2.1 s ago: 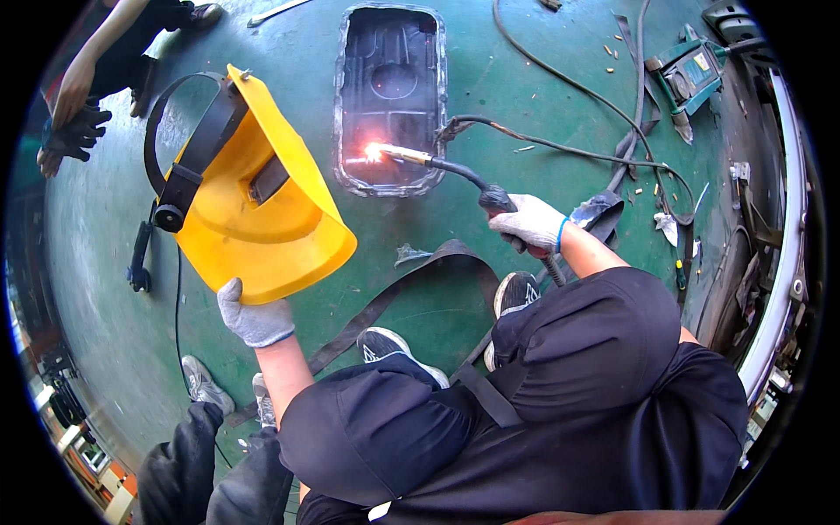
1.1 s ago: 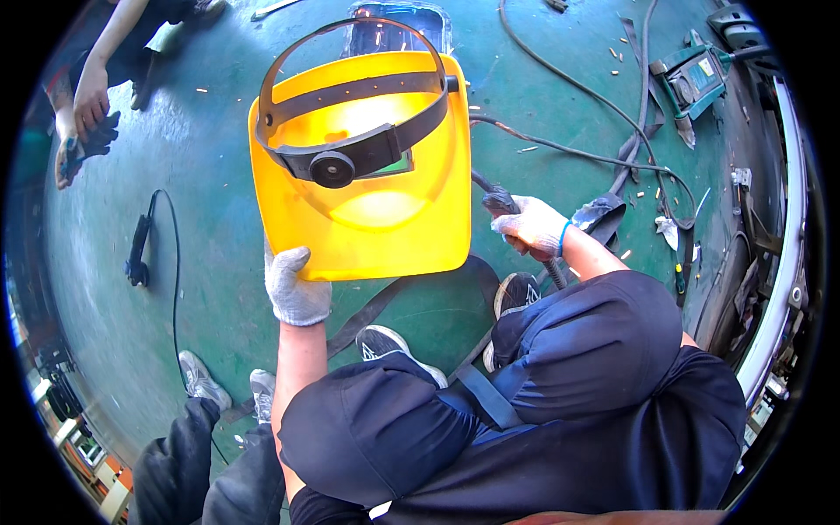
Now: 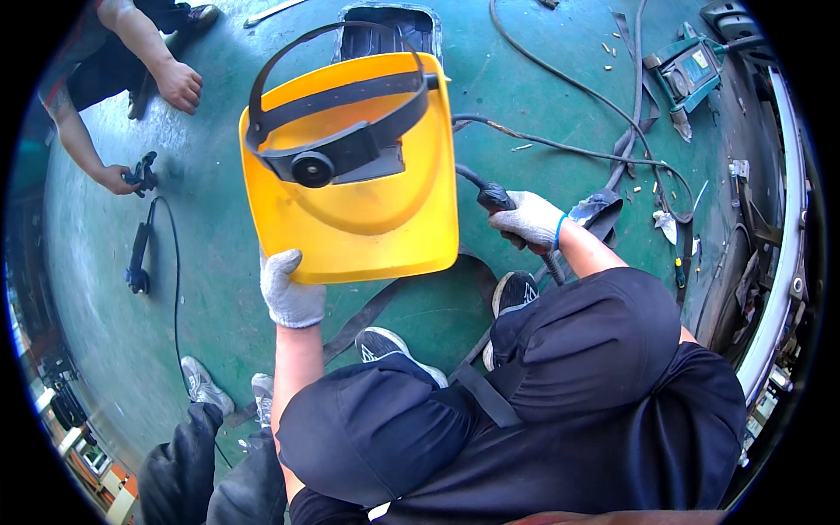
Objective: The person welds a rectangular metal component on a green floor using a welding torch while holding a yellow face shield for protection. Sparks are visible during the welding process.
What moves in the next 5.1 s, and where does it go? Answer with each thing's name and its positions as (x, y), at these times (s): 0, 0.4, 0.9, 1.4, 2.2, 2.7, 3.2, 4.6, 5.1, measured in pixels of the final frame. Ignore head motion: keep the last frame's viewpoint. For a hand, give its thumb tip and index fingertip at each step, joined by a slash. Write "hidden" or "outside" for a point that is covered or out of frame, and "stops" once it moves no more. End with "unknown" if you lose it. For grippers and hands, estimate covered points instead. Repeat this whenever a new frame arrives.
yellow welding face shield: (352, 168) (355, 167) (263, 190) (345, 169) (278, 182) (338, 172) (348, 173) (335, 170) (357, 165)
left hand: (289, 255)/(285, 211) (291, 255)/(287, 208) (232, 283)/(230, 244) (283, 259)/(280, 216) (242, 278)/(240, 238) (280, 264)/(280, 222) (287, 261)/(287, 218) (280, 260)/(275, 217) (300, 255)/(285, 206)

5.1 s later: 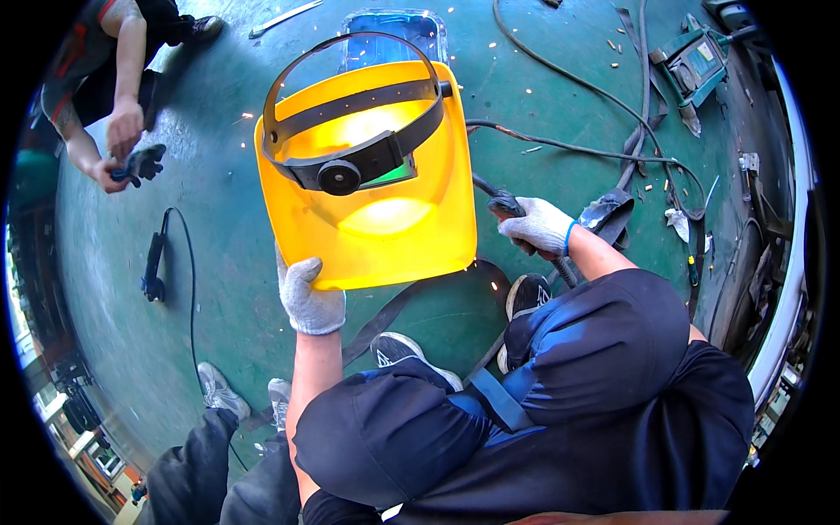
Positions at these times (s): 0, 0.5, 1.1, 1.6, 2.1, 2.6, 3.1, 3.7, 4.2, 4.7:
yellow welding face shield: (367, 175) (295, 190) (380, 174) (289, 192) (280, 201) (290, 200) (352, 177) (371, 184) (285, 203) (291, 203)
left hand: (314, 265)/(298, 217) (263, 282)/(262, 242) (316, 264)/(302, 213) (254, 288)/(251, 247) (251, 294)/(248, 256) (257, 292)/(254, 254) (302, 266)/(298, 227) (318, 263)/(300, 216) (257, 291)/(254, 251) (260, 289)/(256, 251)

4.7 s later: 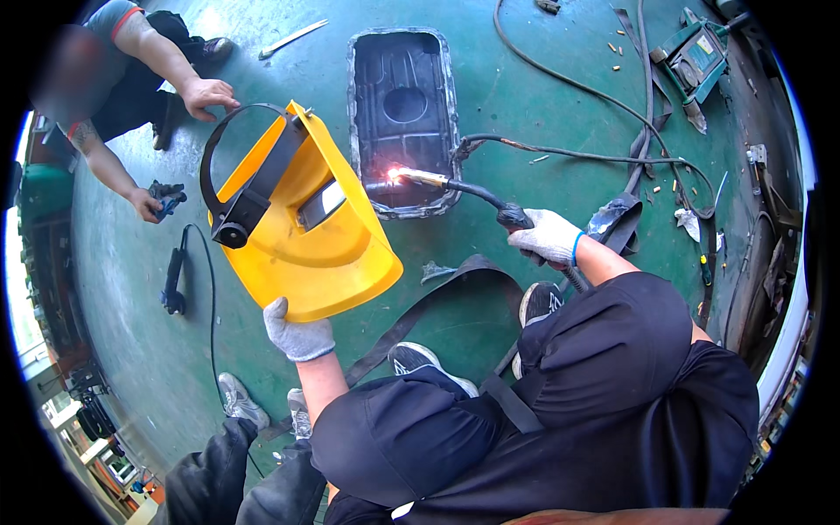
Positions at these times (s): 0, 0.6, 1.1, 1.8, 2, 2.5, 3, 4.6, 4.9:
yellow welding face shield: (307, 220) (377, 195) (306, 216) (365, 197) (377, 196) (311, 217) (300, 223) hidden (345, 208)
left hand: (279, 303)/(275, 266) (323, 279)/(317, 237) (278, 301)/(274, 265) (315, 280)/(311, 242) (326, 278)/(315, 236) (280, 299)/(279, 264) (275, 304)/(272, 271) unknown

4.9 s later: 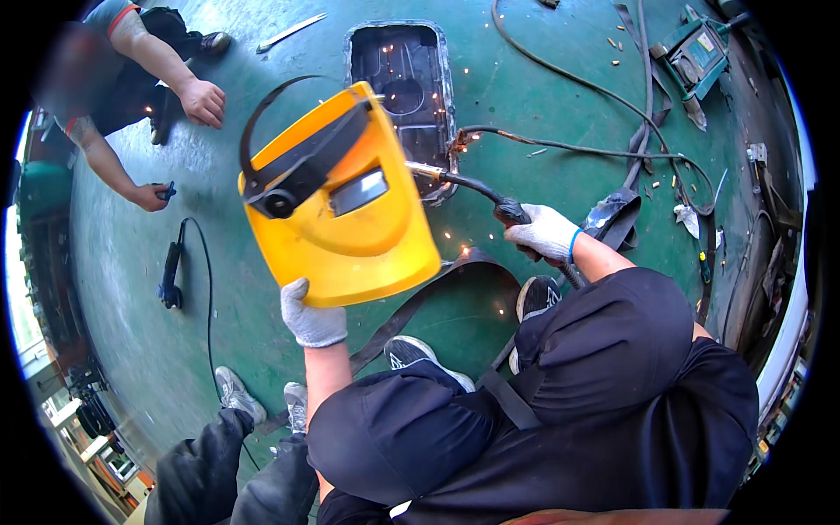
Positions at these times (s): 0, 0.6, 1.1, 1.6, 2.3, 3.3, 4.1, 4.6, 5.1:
yellow welding face shield: (341, 199) (308, 213) (368, 188) (344, 195) (350, 194) (296, 214) (372, 189) (293, 214) (349, 193)
left hand: (299, 283)/(299, 248) (279, 295)/(276, 261) (316, 272)/(306, 230) (297, 281)/(297, 244) (302, 278)/(300, 241) (268, 296)/(267, 261) (316, 271)/(310, 230) (267, 297)/(264, 262) (301, 278)/(301, 239)

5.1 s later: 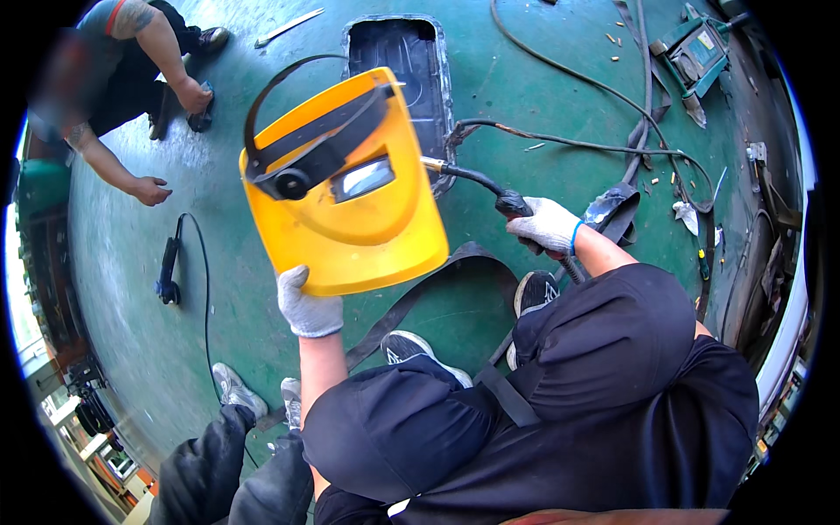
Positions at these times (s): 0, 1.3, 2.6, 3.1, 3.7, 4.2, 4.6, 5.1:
yellow welding face shield: (346, 186) (297, 206) (292, 205) (335, 190) (381, 189) (292, 206) (312, 203) (377, 184)
left hand: (298, 272)/(298, 233) (268, 287)/(266, 252) (265, 288)/(263, 252) (290, 276)/(289, 239) (323, 265)/(318, 226) (263, 291)/(263, 256) (276, 287)/(276, 252) (319, 267)/(316, 225)

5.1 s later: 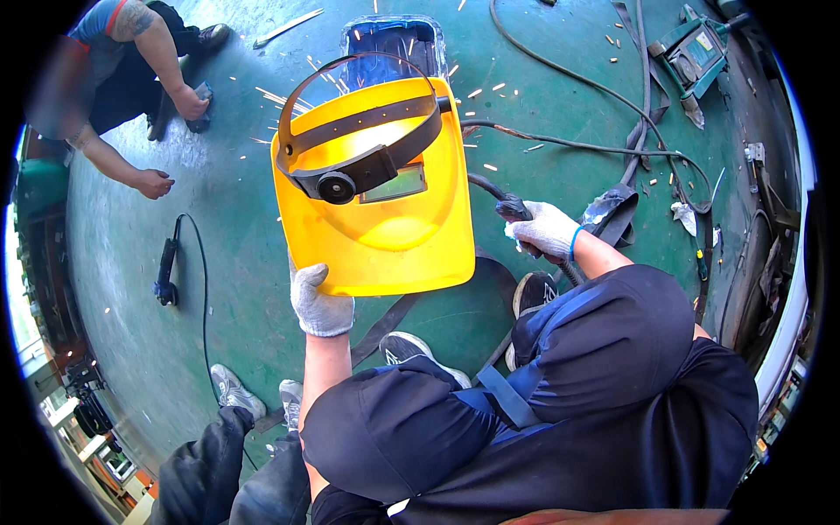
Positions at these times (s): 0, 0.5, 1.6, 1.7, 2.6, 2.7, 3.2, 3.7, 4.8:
yellow welding face shield: (375, 186) (287, 213) (297, 209) (292, 211) (324, 204) (342, 196) (370, 190) (294, 207) (344, 190)
left hand: (317, 269)/(314, 227) (263, 295)/(261, 260) (264, 294)/(262, 257) (260, 295)/(258, 261) (277, 286)/(277, 253) (287, 277)/(287, 246) (305, 266)/(305, 232) (260, 293)/(259, 257) (287, 275)/(288, 239)

